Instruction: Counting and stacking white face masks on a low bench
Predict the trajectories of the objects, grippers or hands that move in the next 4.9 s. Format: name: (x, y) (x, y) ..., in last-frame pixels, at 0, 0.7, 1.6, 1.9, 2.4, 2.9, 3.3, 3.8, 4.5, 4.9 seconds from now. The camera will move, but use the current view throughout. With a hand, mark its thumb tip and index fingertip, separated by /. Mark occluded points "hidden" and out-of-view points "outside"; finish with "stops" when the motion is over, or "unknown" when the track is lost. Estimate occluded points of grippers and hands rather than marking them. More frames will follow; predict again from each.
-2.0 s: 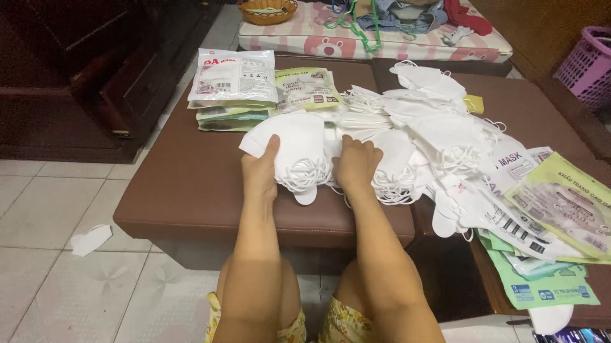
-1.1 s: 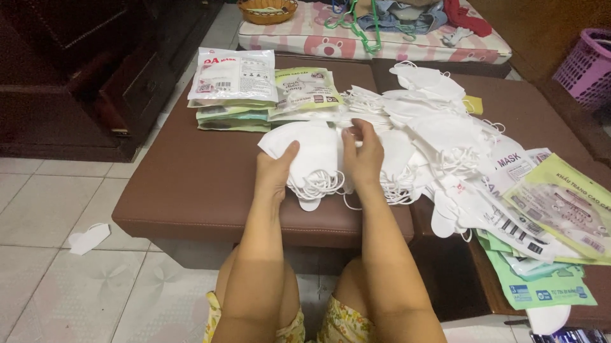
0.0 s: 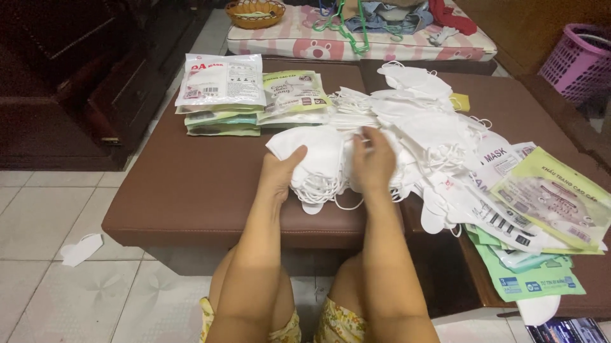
stack of white face masks: (311, 159) (323, 154) (282, 146) (282, 151) (301, 161) (297, 157) (301, 162) (281, 146) (295, 157) (284, 145)
white face mask: hidden (401, 128) (282, 137) hidden hidden hidden hidden hidden hidden hidden
white face mask: hidden hidden hidden (327, 156) (357, 105) (304, 143) (304, 151) (282, 137) hidden hidden
white face mask: hidden hidden hidden hidden hidden hidden hidden (330, 153) (323, 136) (284, 136)
left hand: (309, 147)/(297, 149) (318, 142)/(308, 142) (280, 140)/(262, 132) (279, 144)/(228, 115) (287, 146)/(258, 108) (289, 142)/(265, 123) (284, 138)/(289, 144) (276, 140)/(270, 138) (283, 138)/(286, 143) (276, 141)/(269, 140)
right hand: (356, 139)/(364, 128) (428, 131)/(438, 128) (357, 138)/(362, 130) (330, 159)/(344, 132) (373, 133)/(379, 137) (327, 156)/(334, 159) (322, 161)/(329, 161) (333, 160)/(346, 140) (350, 140)/(355, 139) (351, 141)/(354, 138)

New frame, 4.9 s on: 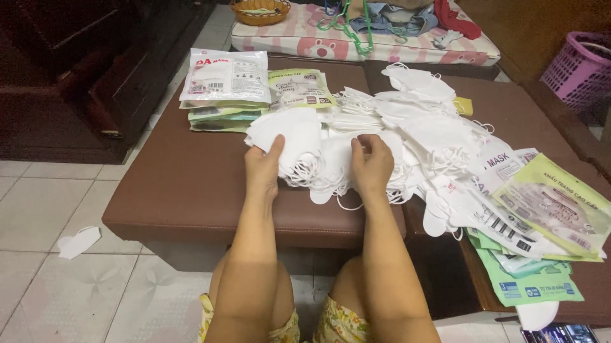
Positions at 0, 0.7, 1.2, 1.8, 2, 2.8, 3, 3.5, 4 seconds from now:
stack of white face masks: (288, 143) (283, 140) (293, 149) (282, 142) stops
white face mask: (337, 156) (351, 136) (294, 142) hidden hidden hidden hidden hidden hidden
white face mask: hidden hidden hidden (328, 155) (350, 126) (277, 131) hidden hidden hidden
left hand: (281, 138)/(274, 137) (277, 137)/(268, 137) (288, 139)/(278, 141) (278, 133)/(267, 137) (274, 133)/(263, 138) stops
right hand: (356, 140)/(359, 138) (382, 133)/(386, 128) (343, 138)/(348, 132) (340, 147)/(339, 141) (372, 129)/(380, 121) (335, 157)/(349, 142) (340, 153)/(347, 144) (341, 161)/(345, 143) (342, 162)/(347, 147)

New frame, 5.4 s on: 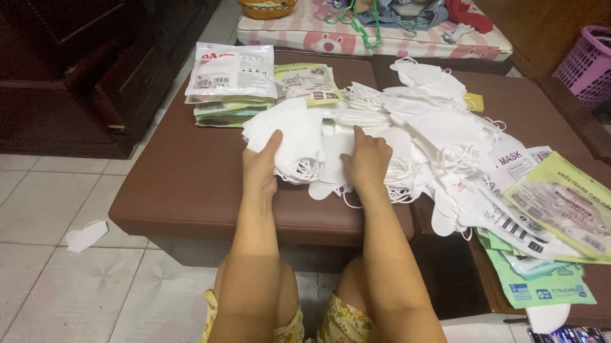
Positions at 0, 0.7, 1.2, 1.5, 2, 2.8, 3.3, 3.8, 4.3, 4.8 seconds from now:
stack of white face masks: (288, 138) (296, 142) (308, 154) (315, 160) (318, 162) (319, 152) (326, 136) (332, 143) (331, 147) (331, 149)
white face mask: (335, 155) (354, 138) (311, 149) hidden hidden hidden hidden hidden hidden hidden
white face mask: hidden hidden (362, 150) (329, 156) (326, 156) (314, 153) hidden hidden hidden hidden
white face mask: hidden hidden hidden hidden hidden (354, 142) (328, 128) hidden hidden hidden
white face mask: hidden hidden hidden hidden hidden hidden (378, 154) (378, 154) (393, 115) (336, 137)
left hand: (283, 131)/(269, 132) (293, 134)/(281, 137) (309, 141)/(298, 143) (302, 132)/(305, 143) (303, 134)/(310, 144) (303, 122)/(309, 136) (318, 126)/(310, 119) (322, 134)/(314, 126) (326, 136)/(318, 135) (332, 135)/(316, 138)
right hand: (345, 157)/(356, 129) (381, 127)/(390, 121) (392, 125)/(396, 121) (357, 131)/(363, 127) (356, 130)/(359, 127) (380, 122)/(387, 116) (380, 149)/(399, 134) (383, 154)/(396, 139) (415, 124)/(420, 120) (356, 144)/(369, 138)

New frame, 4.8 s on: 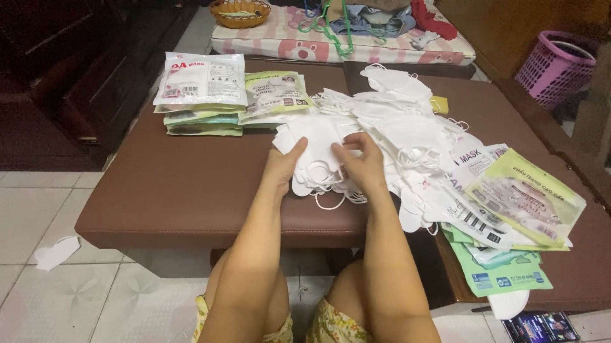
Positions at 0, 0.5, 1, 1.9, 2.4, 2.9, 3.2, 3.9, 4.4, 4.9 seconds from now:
white face mask: hidden (353, 154) (353, 154) (353, 154) (318, 145) (311, 151) hidden hidden hidden hidden
white face mask: hidden hidden hidden hidden hidden (355, 153) (361, 144) (309, 152) (310, 146) hidden
left hand: (309, 139)/(295, 143) (293, 139)/(284, 140) (297, 157)/(306, 150) (291, 167)/(306, 156) (289, 136)/(296, 143) (301, 149)/(294, 149) (300, 149)/(294, 149) (302, 145)/(297, 146) (295, 143)/(290, 143) (295, 144)/(291, 144)
right hand: (333, 147)/(346, 141) (360, 154)/(376, 137) (363, 156)/(383, 130) (364, 150)/(388, 121) (333, 143)/(350, 122) (359, 157)/(376, 137) (377, 141)/(380, 132) (326, 148)/(331, 146) (360, 161)/(366, 151) (367, 157)/(373, 149)

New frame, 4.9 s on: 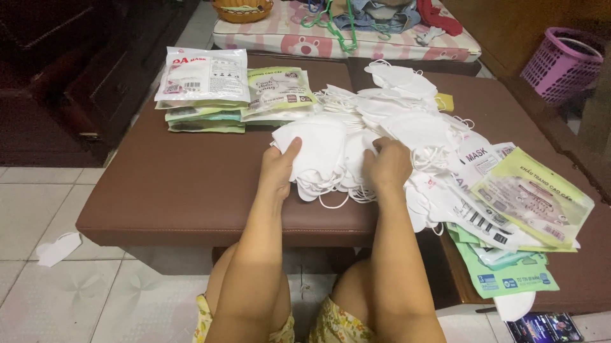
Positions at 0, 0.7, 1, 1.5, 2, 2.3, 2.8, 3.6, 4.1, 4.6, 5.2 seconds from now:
stack of white face masks: (313, 152) (312, 151) (312, 151) (308, 157) (312, 156) (312, 149) (311, 148) (318, 151) (305, 141) (303, 144) (299, 142)
white face mask: (357, 152) (357, 152) (370, 145) (334, 132) (323, 144) (312, 138) hidden hidden hidden hidden hidden
white face mask: hidden hidden hidden hidden hidden (359, 152) (385, 118) (318, 139) hidden hidden hidden
white face mask: hidden hidden hidden hidden hidden hidden hidden hidden (419, 130) (333, 141) hidden
left hand: (298, 141)/(293, 141) (297, 141)/(292, 140) (298, 140)/(292, 140) (293, 133)/(294, 137) (322, 148)/(311, 140) (301, 140)/(294, 136) (300, 139)/(293, 136) (304, 133)/(276, 121) (291, 132)/(286, 133) stops
right hand: (370, 155)/(377, 147) (368, 157)/(385, 136) (383, 139)/(398, 123) (362, 125)/(378, 116) (348, 140)/(362, 129) (368, 151)/(388, 136) (401, 126)/(407, 121) (365, 141)/(369, 133) (398, 146)/(400, 141) (341, 138)/(340, 134) (336, 139)/(337, 135)

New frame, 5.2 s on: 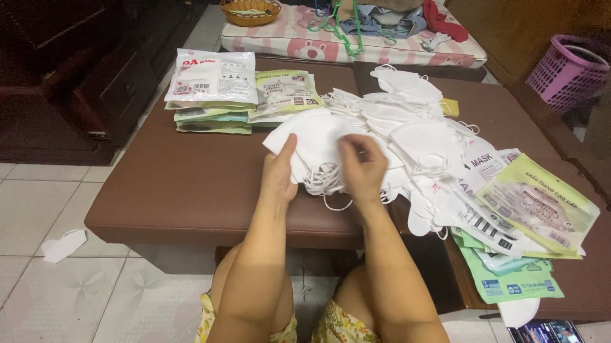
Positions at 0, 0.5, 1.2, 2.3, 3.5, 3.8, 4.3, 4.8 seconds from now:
stack of white face masks: (305, 145) (309, 138) (270, 137) (275, 150) (284, 152) (273, 147) (279, 154) (276, 153)
white face mask: hidden hidden hidden (320, 150) (289, 146) (274, 139) hidden hidden
white face mask with ear tabs: hidden hidden hidden hidden hidden (320, 158) (341, 125) (284, 151)
left hand: (294, 136)/(295, 137) (307, 140)/(301, 136) (264, 134)/(252, 129) (263, 140)/(257, 136) (283, 148)/(266, 134) (267, 147)/(253, 119) (266, 147)/(260, 124) (268, 140)/(256, 128)
right hand: (342, 142)/(344, 138) (309, 157)/(313, 154) (359, 134)/(363, 126) (322, 156)/(337, 138) (298, 147)/(308, 148) (329, 151)/(347, 135) (364, 122)/(362, 124) (320, 138)/(321, 135)

